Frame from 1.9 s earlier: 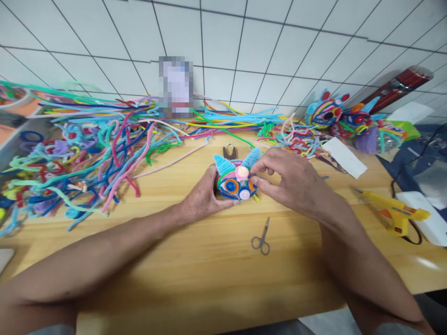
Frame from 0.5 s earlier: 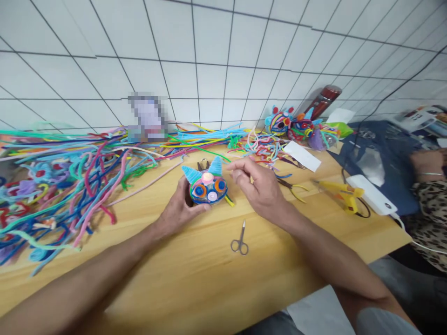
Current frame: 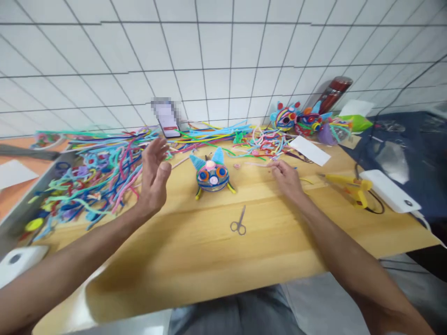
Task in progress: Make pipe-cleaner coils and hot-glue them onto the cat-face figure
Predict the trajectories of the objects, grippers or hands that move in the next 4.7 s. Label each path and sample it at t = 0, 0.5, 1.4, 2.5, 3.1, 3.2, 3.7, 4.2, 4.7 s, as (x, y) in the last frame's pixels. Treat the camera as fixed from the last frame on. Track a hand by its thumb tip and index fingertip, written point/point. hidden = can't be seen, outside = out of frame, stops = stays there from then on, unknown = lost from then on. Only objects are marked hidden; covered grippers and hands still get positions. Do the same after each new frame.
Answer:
red pipe cleaner: hidden hidden hidden (264, 147) (269, 141) (272, 140) (277, 139) (253, 195) (242, 218)
left hand: (169, 169)/(162, 143) (253, 260)/(258, 233) (255, 263)/(234, 266) (262, 282)/(242, 272) (262, 279)/(241, 270) (262, 279)/(241, 271) (261, 279)/(241, 271) (248, 230)/(239, 230) (246, 216)/(244, 225)
right hand: (272, 169)/(266, 169) (268, 172)/(263, 170) (255, 182)/(257, 188) (268, 145)/(266, 148) (274, 140)/(271, 141) (277, 141)/(273, 141) (280, 139)/(278, 140) (260, 183)/(258, 187) (234, 209)/(231, 210)

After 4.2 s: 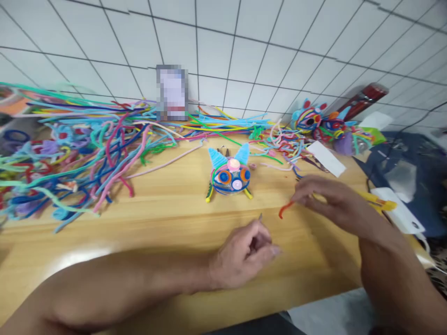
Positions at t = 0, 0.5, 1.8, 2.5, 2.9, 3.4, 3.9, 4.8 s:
red pipe cleaner: (284, 208) (273, 237) (277, 225) (286, 231) (269, 243) (299, 200) (287, 187) (278, 191)
left hand: (280, 252)/(264, 249) (277, 235)/(267, 240) (271, 231)/(263, 233) (291, 240)/(274, 226) (268, 247)/(259, 250) (320, 212)/(288, 200) (297, 195)/(277, 198) (294, 172)/(267, 178)
right hand: (296, 197)/(292, 200) (266, 227)/(261, 226) (282, 224)/(279, 228) (287, 230)/(286, 236) (282, 240)/(285, 250) (299, 200)/(304, 214) (294, 189)/(298, 202) (284, 176)/(285, 187)

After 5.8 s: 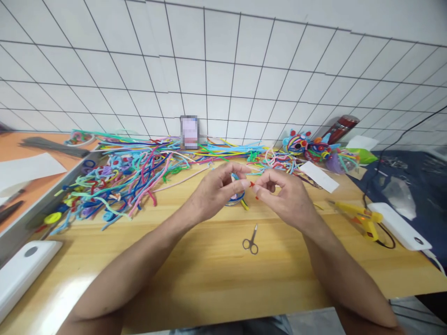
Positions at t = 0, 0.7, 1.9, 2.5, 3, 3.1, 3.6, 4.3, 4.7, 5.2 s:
left hand: (254, 183)/(250, 180) (251, 180)/(250, 174) (252, 176)/(244, 184) (252, 182)/(244, 188) (253, 173)/(244, 180) (255, 179)/(245, 183) (248, 171)/(242, 181) (249, 171)/(245, 182) (249, 182)/(245, 189) (252, 181)/(245, 184)
right hand: (256, 186)/(257, 193) (255, 185)/(257, 191) (247, 184)/(253, 192) (249, 186)/(254, 193) (249, 181)/(253, 189) (250, 182)/(255, 190) (246, 180)/(250, 189) (248, 179)/(253, 188) (247, 187)/(255, 194) (248, 184)/(257, 194)

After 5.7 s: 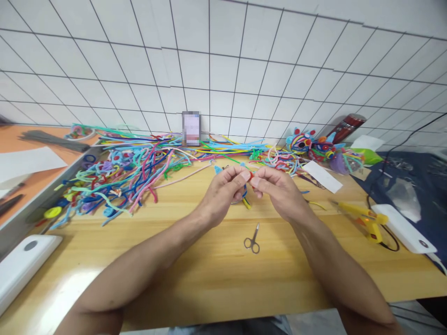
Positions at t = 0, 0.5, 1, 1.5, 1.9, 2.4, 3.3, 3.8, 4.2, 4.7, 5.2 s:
left hand: (254, 168)/(246, 180) (258, 178)/(248, 183) (258, 181)/(248, 185) (253, 170)/(244, 178) (255, 181)/(246, 185) (253, 172)/(246, 180) (251, 172)/(247, 178) (254, 174)/(249, 171) (260, 177)/(253, 177) (265, 177)/(254, 182) (258, 176)/(250, 182)
right hand: (250, 179)/(255, 187) (250, 182)/(256, 191) (252, 185)/(259, 193) (248, 176)/(252, 185) (254, 179)/(256, 185) (253, 178)/(254, 187) (254, 178)/(252, 180) (252, 179)/(257, 170) (258, 178)/(258, 168) (259, 181)/(254, 176) (259, 181)/(254, 181)

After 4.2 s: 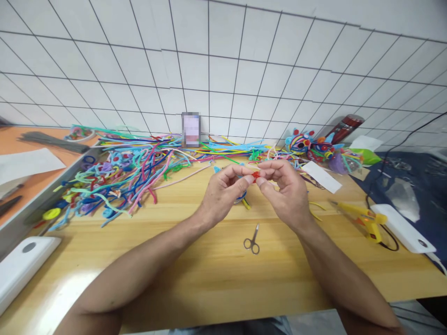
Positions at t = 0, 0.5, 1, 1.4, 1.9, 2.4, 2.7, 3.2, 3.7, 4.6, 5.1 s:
red pipe cleaner: (256, 175) (256, 180) (254, 181) (255, 177) (257, 181) (254, 184) (253, 184) (256, 178) (257, 176) (253, 186) (253, 188)
left hand: (259, 177)/(253, 177) (265, 178)/(253, 182) (257, 176)/(250, 182) (256, 175)/(249, 180) (260, 181)/(253, 185) (260, 180)/(253, 184) (258, 178)/(251, 184) (257, 177)/(252, 182) (261, 178)/(252, 182) (258, 189)/(249, 192) (257, 192)/(251, 193)
right hand: (258, 179)/(258, 169) (259, 181)/(253, 177) (258, 181)/(253, 181) (256, 180)/(252, 174) (258, 183)/(254, 179) (258, 183)/(255, 182) (256, 183)/(254, 183) (257, 180)/(256, 174) (258, 180)/(256, 174) (254, 187)/(253, 186) (252, 190)/(253, 184)

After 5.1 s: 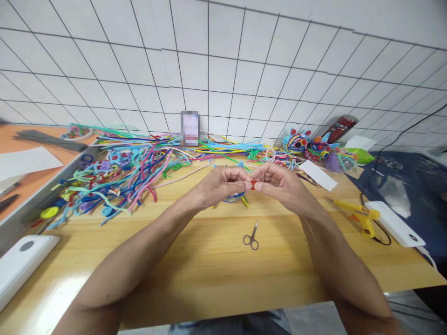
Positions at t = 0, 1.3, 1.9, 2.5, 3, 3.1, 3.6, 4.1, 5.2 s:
red pipe cleaner: (252, 184) (252, 179) (261, 191) (266, 203) (267, 203) (265, 204) (266, 202) (266, 204) (264, 214)
left hand: (256, 188)/(250, 190) (253, 182)/(248, 185) (261, 193)/(257, 198) (267, 203)/(263, 209) (267, 204)/(261, 209) (266, 204)/(261, 210) (270, 207)/(264, 212) (272, 209)/(264, 213) (265, 219)/(255, 222)
right hand: (251, 186)/(252, 180) (253, 180)/(251, 175) (265, 185)/(264, 191) (268, 199)/(267, 204) (272, 198)/(270, 202) (269, 201)/(268, 205) (269, 201)/(269, 206) (269, 202)/(270, 207) (305, 205)/(303, 214)

